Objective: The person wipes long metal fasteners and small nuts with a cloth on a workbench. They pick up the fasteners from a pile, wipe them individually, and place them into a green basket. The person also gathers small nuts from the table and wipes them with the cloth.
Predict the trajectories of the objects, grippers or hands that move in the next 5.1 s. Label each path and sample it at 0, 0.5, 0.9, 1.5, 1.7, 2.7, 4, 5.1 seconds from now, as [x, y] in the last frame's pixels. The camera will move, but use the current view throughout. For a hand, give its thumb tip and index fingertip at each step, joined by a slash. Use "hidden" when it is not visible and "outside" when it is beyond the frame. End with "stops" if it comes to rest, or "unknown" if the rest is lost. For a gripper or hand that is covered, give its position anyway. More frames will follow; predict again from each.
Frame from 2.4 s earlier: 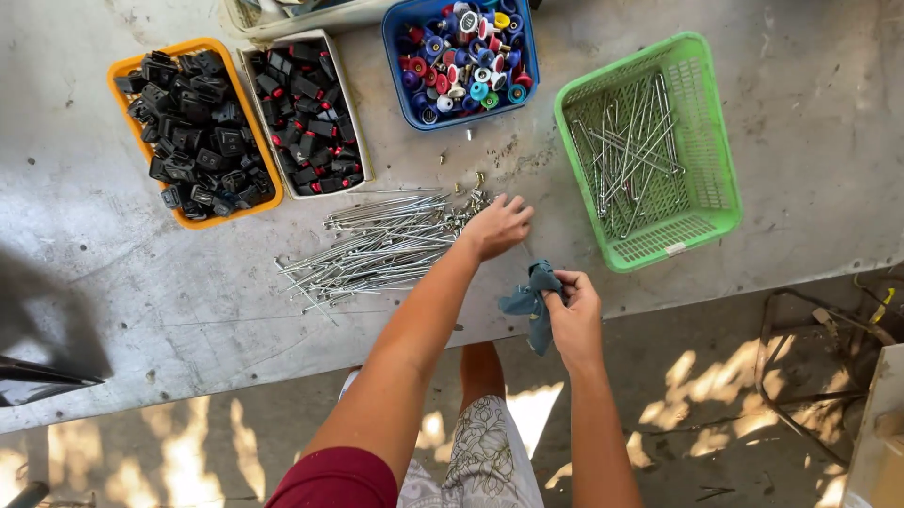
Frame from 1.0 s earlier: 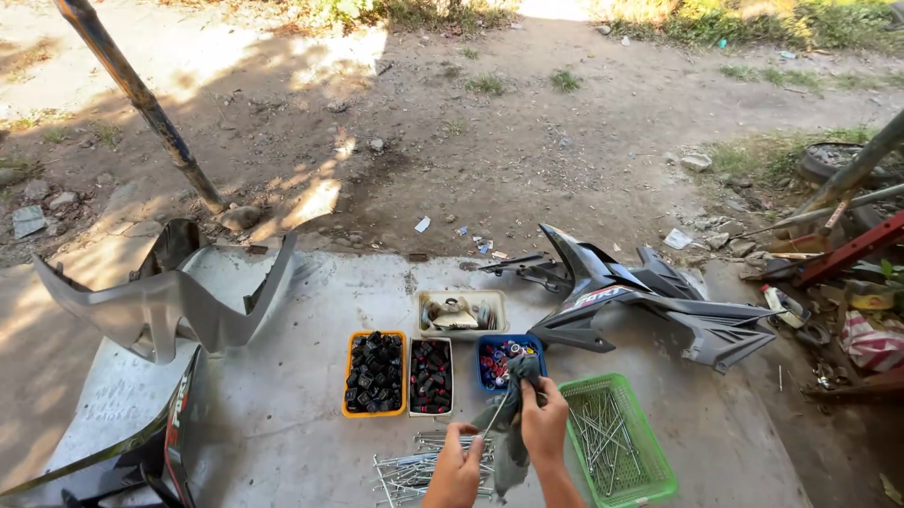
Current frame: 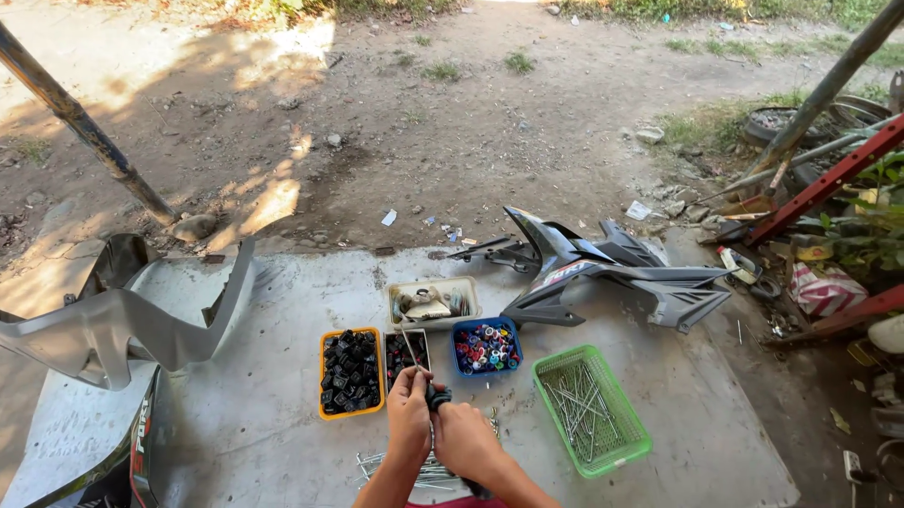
blue-grey cloth rag: [439, 402] [472, 437] [496, 422] [460, 505] [493, 486] [481, 445] [440, 441] [431, 480]
long silver metal spoke: [415, 361] [453, 387] [486, 409] [437, 428] hidden hidden hidden hidden
long silver metal spoke: hidden hidden hidden hidden hidden [432, 420] hidden [415, 431]
left hand: [421, 375]/[430, 377] [424, 378]/[427, 413] [479, 435]/[480, 423] [441, 447]/[457, 444] [445, 434]/[449, 426] [431, 424]/[431, 421] [435, 456]/[449, 464] [421, 447]/[437, 447]
right hand: [437, 424]/[447, 436] [480, 408]/[465, 407] [511, 372]/[501, 378] [444, 486]/[440, 466] [499, 429]/[503, 435] [489, 429]/[492, 421] [440, 422]/[434, 421] [430, 463]/[419, 471]

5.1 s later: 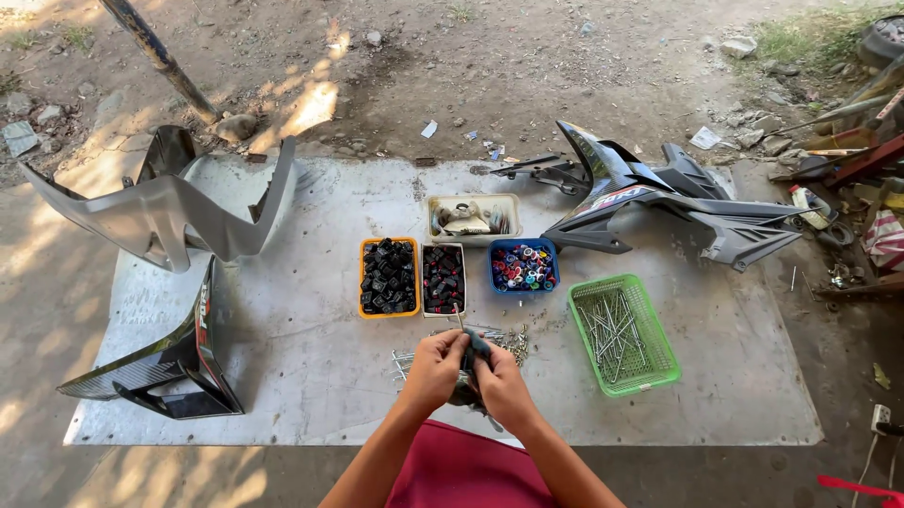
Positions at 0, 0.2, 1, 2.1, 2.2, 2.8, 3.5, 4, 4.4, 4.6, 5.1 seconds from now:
blue-grey cloth rag: [472, 370] [455, 388] [459, 413] [565, 405] [601, 405] [595, 388] [500, 353] [524, 427] [528, 405] [573, 392] [587, 365]
long silver metal spoke: [460, 327] [432, 313] [386, 301] hidden hidden hidden hidden hidden hidden hidden hidden
long silver metal spoke: hidden hidden hidden hidden hidden hidden [492, 346] [498, 390] [510, 374] [599, 333] hidden
left hand: [466, 341]/[481, 343] [436, 321]/[453, 333] [394, 315]/[416, 308] [486, 342]/[479, 351] [474, 360]/[463, 363] [460, 355]/[463, 353] [493, 353]/[492, 345] [504, 393]/[506, 382] [508, 374]/[506, 370] [501, 369]/[496, 371] [505, 373]/[507, 338]
right hand: [472, 356]/[461, 361] [455, 374]/[450, 383] [454, 387]/[449, 394] [566, 377]/[562, 381] [601, 373]/[599, 377] [569, 380]/[593, 369] [506, 346]/[504, 346] [504, 401]/[501, 401] [524, 369]/[528, 371] [585, 346]/[589, 350] [596, 356]/[622, 352]

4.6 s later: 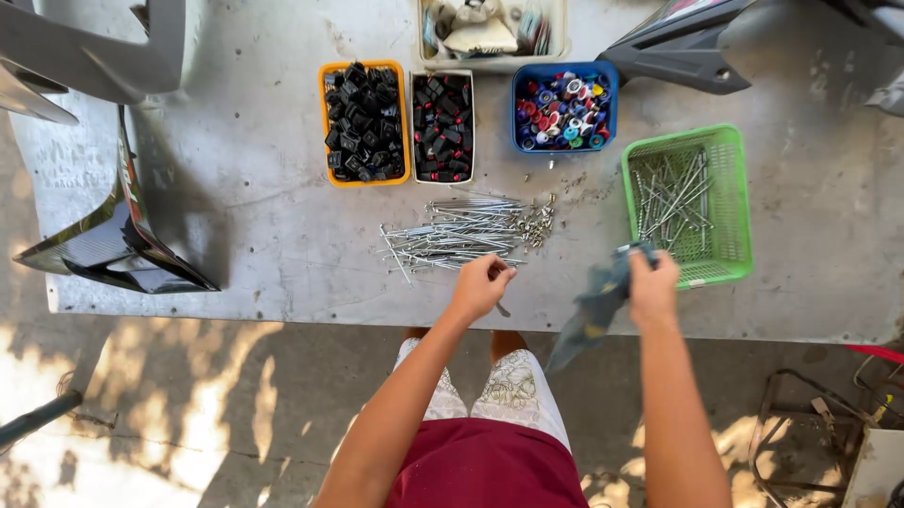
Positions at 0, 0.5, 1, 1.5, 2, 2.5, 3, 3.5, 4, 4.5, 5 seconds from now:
blue-grey cloth rag: [599, 303] [626, 257] [571, 284] [562, 280] [551, 278] [535, 263] [523, 285] [544, 361] [501, 391] [547, 426] [532, 392]
handful of small metal nuts: [535, 222] [535, 222] [539, 226] [538, 228] [503, 227] [507, 220] [504, 255] [500, 315] [488, 312] [492, 292] [482, 267]
left hand: [513, 275]/[507, 274] [523, 251]/[531, 210] [551, 236]/[556, 223] [544, 222]/[549, 220] [511, 203]/[508, 215] [509, 193]/[523, 209] [502, 235]/[548, 244] [475, 269]/[540, 260] [461, 268]/[520, 267] [459, 251]/[526, 263] [446, 243]/[481, 250]
right hand: [630, 248]/[634, 254] [642, 246]/[679, 247] [586, 276]/[603, 266] [579, 269]/[592, 261] [578, 264]/[586, 259] [565, 243]/[569, 233] [503, 284]/[499, 270] [548, 339]/[560, 329] [507, 356]/[496, 354] [461, 401]/[460, 400] [573, 354]/[562, 356]

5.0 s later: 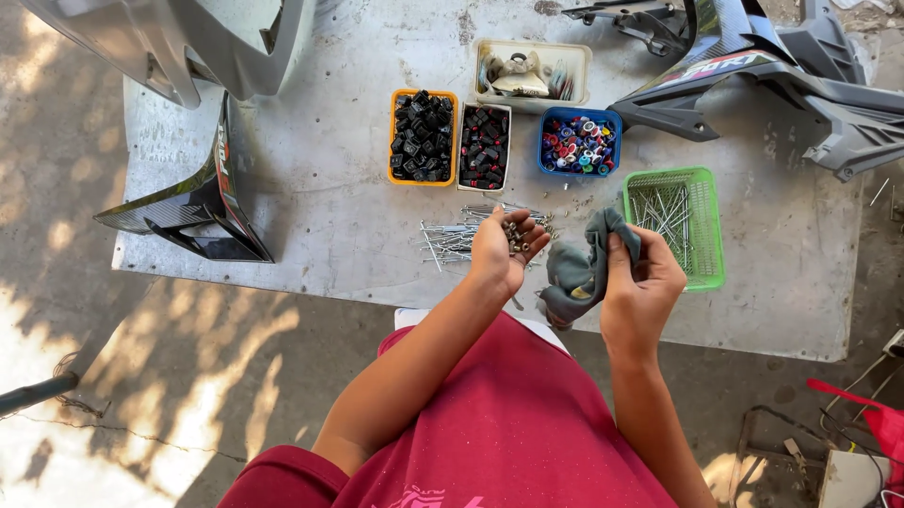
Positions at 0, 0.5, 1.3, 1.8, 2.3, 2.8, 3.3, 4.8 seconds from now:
blue-grey cloth rag: [583, 268] [591, 263] [555, 263] [577, 246] [583, 255] [574, 270] [579, 248] [540, 284]
left hand: [492, 209]/[522, 214] [515, 213]/[557, 214] [516, 196]/[567, 198] [509, 181]/[569, 169] [500, 198]/[548, 197] [504, 200]/[550, 200] [504, 199]/[560, 198] [493, 194]/[541, 220]
right hand: [617, 234]/[609, 234] [536, 247]/[527, 246] [538, 262]/[531, 258] [536, 243]/[522, 231] [598, 226]/[597, 222] [576, 245]/[577, 236] [535, 235]/[521, 228] [531, 267]/[516, 260]

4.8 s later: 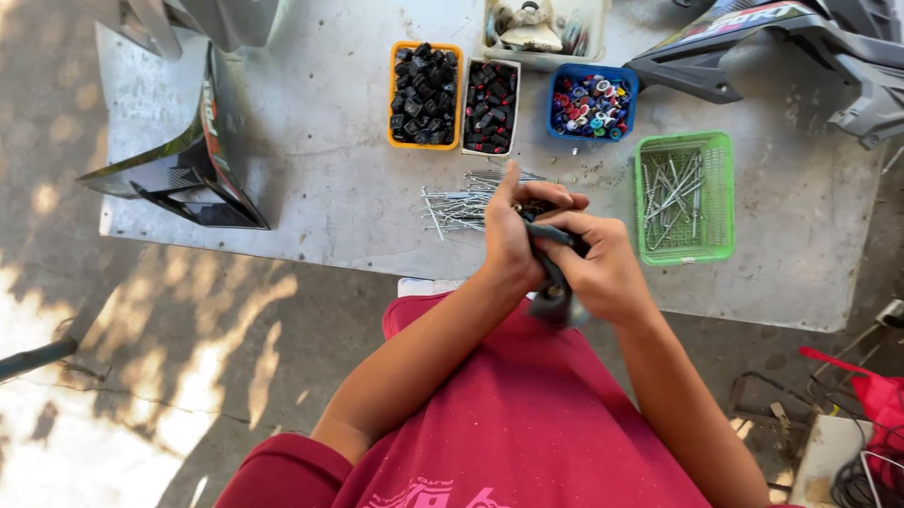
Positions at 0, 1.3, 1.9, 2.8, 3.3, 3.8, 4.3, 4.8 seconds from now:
blue-grey cloth rag: [554, 265] [578, 243] [606, 247] [583, 246] [555, 231] [613, 242] [546, 196] [558, 208]
handful of small metal nuts: [530, 214] [531, 213] [560, 225] [546, 221] [547, 217] hidden hidden hidden
left hand: [505, 164]/[556, 195] [507, 181]/[544, 184] [543, 160]/[587, 175] [529, 160]/[581, 175] [510, 152]/[557, 187] [519, 157]/[579, 170] [497, 140]/[546, 179] [525, 131]/[596, 170]
right hand: [545, 247]/[529, 239] [594, 209]/[585, 205] [618, 224]/[616, 220] [582, 210]/[579, 200] [554, 213]/[551, 205] [550, 216]/[538, 199] [544, 210]/[558, 208] [538, 237]/[541, 201]

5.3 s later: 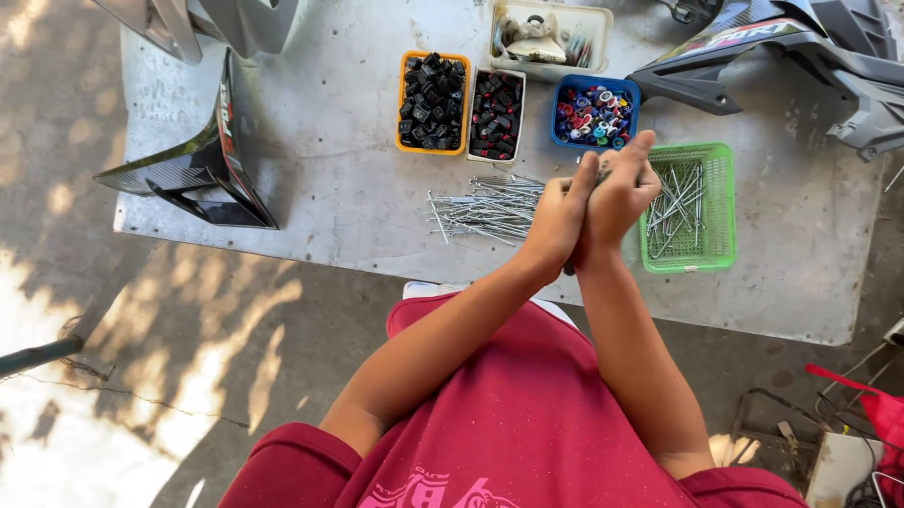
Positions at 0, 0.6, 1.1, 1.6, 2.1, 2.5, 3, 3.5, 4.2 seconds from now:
blue-grey cloth rag: [593, 190] [578, 205] [583, 188] [587, 174] [607, 179] [611, 186] [613, 211] [595, 212] [622, 211]
handful of small metal nuts: hidden hidden hidden hidden hidden hidden [626, 190] [608, 197] [624, 208]
left hand: [605, 164]/[596, 186] [613, 189]/[623, 169] [591, 179]/[581, 174] [599, 171]/[609, 174] [586, 220]/[598, 214] [607, 205]/[616, 166] [622, 190]/[638, 186] [617, 195]/[611, 185] [602, 255]/[599, 254]
right hand: [649, 139]/[617, 186] [623, 166]/[605, 191] [603, 167]/[565, 174] [615, 168]/[589, 178] [663, 151]/[621, 156] [648, 163]/[615, 142] [657, 162]/[627, 136] [639, 176]/[614, 153] [651, 172]/[621, 170]

